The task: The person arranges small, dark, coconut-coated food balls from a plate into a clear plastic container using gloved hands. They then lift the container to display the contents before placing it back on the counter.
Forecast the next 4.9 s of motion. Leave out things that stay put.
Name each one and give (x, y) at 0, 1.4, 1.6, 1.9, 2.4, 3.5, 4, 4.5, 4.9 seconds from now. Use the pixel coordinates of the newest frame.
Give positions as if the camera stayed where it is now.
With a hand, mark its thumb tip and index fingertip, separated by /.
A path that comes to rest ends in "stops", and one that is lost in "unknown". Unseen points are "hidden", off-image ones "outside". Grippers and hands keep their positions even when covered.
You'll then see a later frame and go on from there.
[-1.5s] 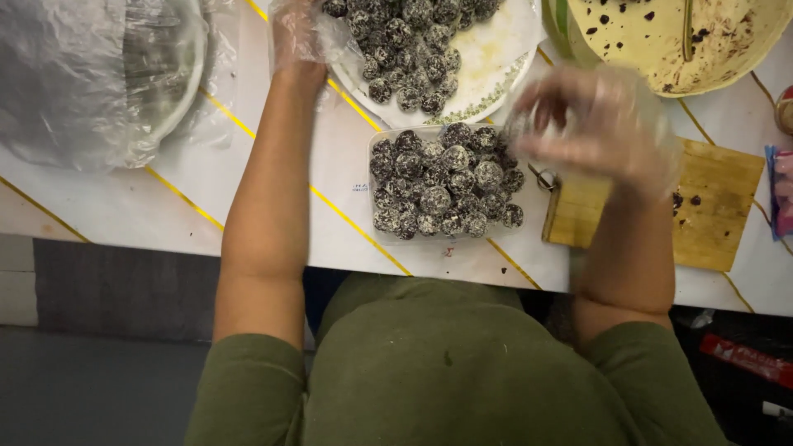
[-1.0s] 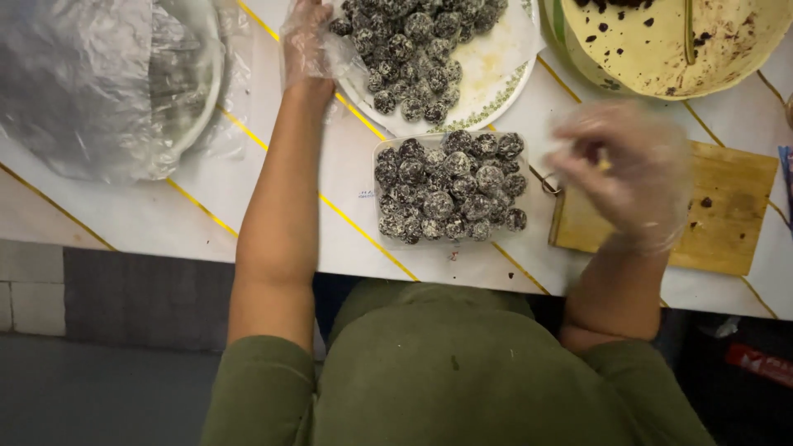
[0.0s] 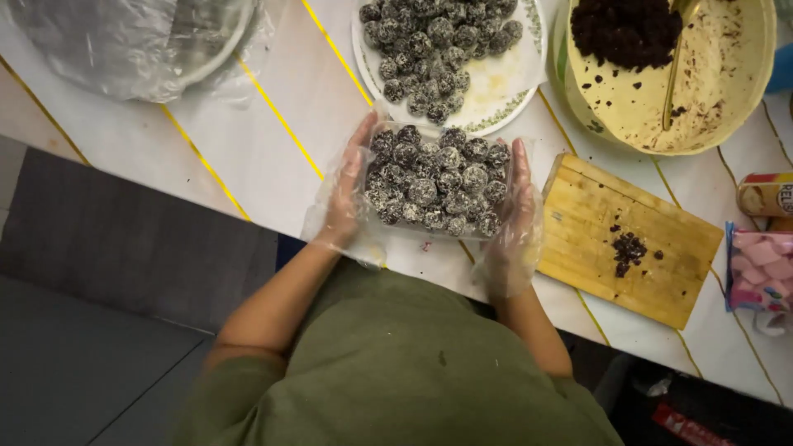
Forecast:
clear plastic container of coconut-coated balls: (436, 182) (431, 205) (433, 209) (430, 205) (429, 207) (430, 215) stops
left hand: (361, 151)/(373, 112) (346, 187)/(343, 128) (333, 165)/(357, 127) (310, 174)/(347, 135) (331, 176)/(358, 132) (360, 177)/(376, 146) (370, 185)/(376, 143) (376, 194)/(378, 140) (379, 196)/(379, 139)
right hand: (515, 202)/(523, 159) (530, 221)/(516, 165) (531, 221)/(520, 164) (519, 222)/(512, 171) (517, 215)/(503, 164) (512, 206)/(503, 178) stops

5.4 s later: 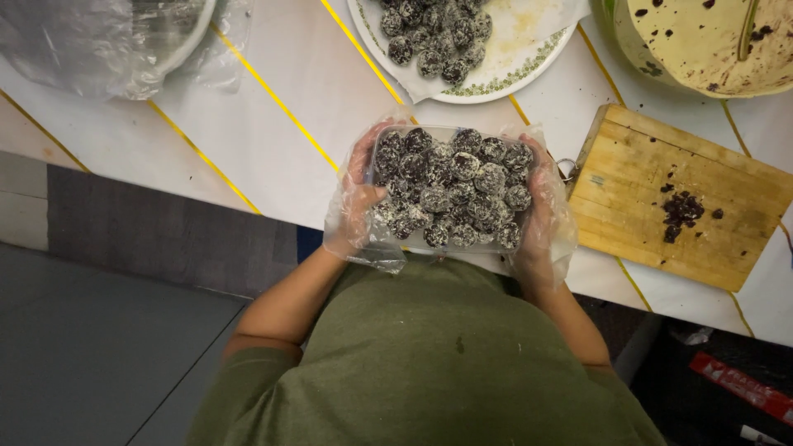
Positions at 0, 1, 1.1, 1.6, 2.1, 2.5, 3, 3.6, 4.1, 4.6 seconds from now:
left hand: (387, 192)/(385, 123) (390, 192)/(384, 124) (389, 192)/(386, 123) (390, 192)/(385, 124) (387, 194)/(381, 124) (380, 169)/(387, 120) (387, 155)/(395, 118) (393, 212)/(382, 114) (398, 204)/(384, 112) (419, 163)/(397, 97)

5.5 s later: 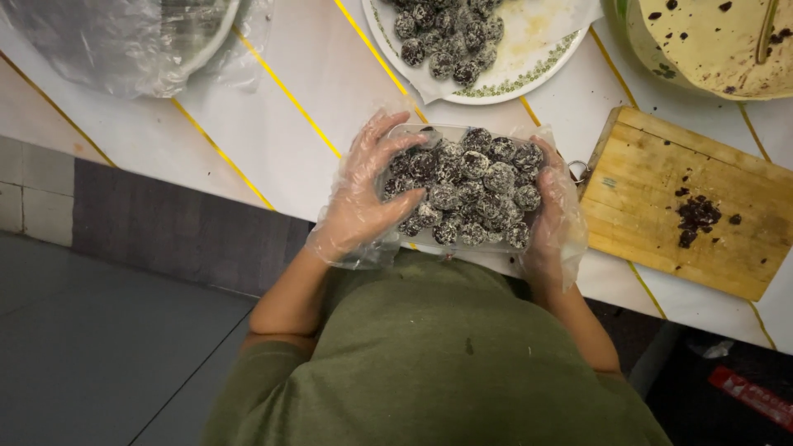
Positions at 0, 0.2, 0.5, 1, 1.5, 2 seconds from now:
left hand: (430, 189)/(426, 139) (422, 191)/(424, 136) (427, 186)/(425, 129) (394, 195)/(418, 149) (386, 189)/(412, 156) (410, 184)/(425, 163)

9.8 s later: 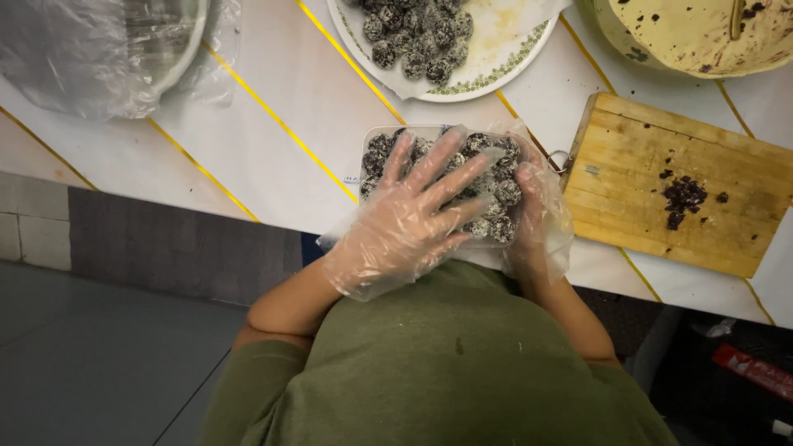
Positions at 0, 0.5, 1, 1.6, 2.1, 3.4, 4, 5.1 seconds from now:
clear plastic container of coconut-coated balls: (440, 185) (440, 190) (440, 190) (440, 190) (440, 190) (436, 187) (411, 181) (314, 149)
left hand: (479, 233)/(496, 192) (424, 194)/(433, 152) (388, 193)/(399, 157) (389, 188)/(401, 161) (386, 189)/(400, 160) (351, 150)/(362, 101) (299, 160)/(316, 96) (330, 227)/(192, 167)
right hand: (512, 146)/(497, 137) (488, 226)/(498, 200) (484, 238)/(500, 212) (497, 198)/(506, 172) (496, 198)/(515, 180) (537, 184)/(542, 144) (505, 195)/(509, 143) (392, 192)/(397, 106)

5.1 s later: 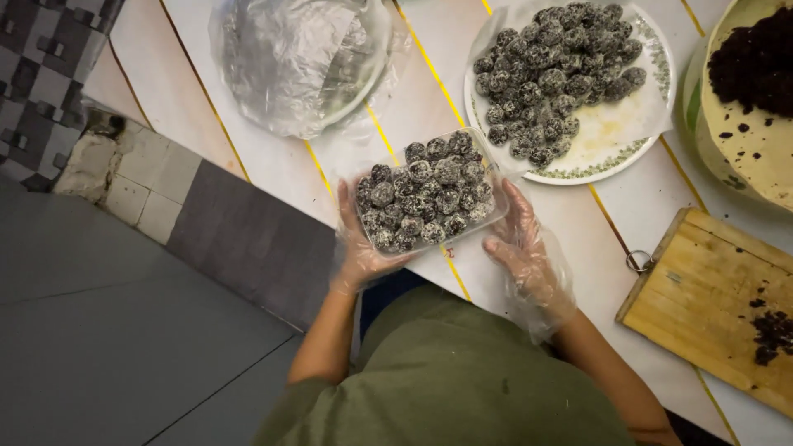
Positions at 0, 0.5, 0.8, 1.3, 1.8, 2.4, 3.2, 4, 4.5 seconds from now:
clear plastic container of coconut-coated balls: (426, 193) (402, 153) (400, 134) (399, 129) (395, 116) stops
left hand: (413, 261)/(330, 184) (421, 208)/(313, 174) (420, 194)/(300, 159) (428, 182)/(308, 160) (427, 169)/(308, 148) (426, 189)/(307, 141) (422, 187)/(326, 132) stops
right hand: (485, 241)/(505, 177) (505, 235)/(534, 182) (502, 238)/(530, 183) (498, 243)/(523, 189) (497, 244)/(520, 193) (495, 244)/(519, 191) (492, 243)/(510, 195) stops

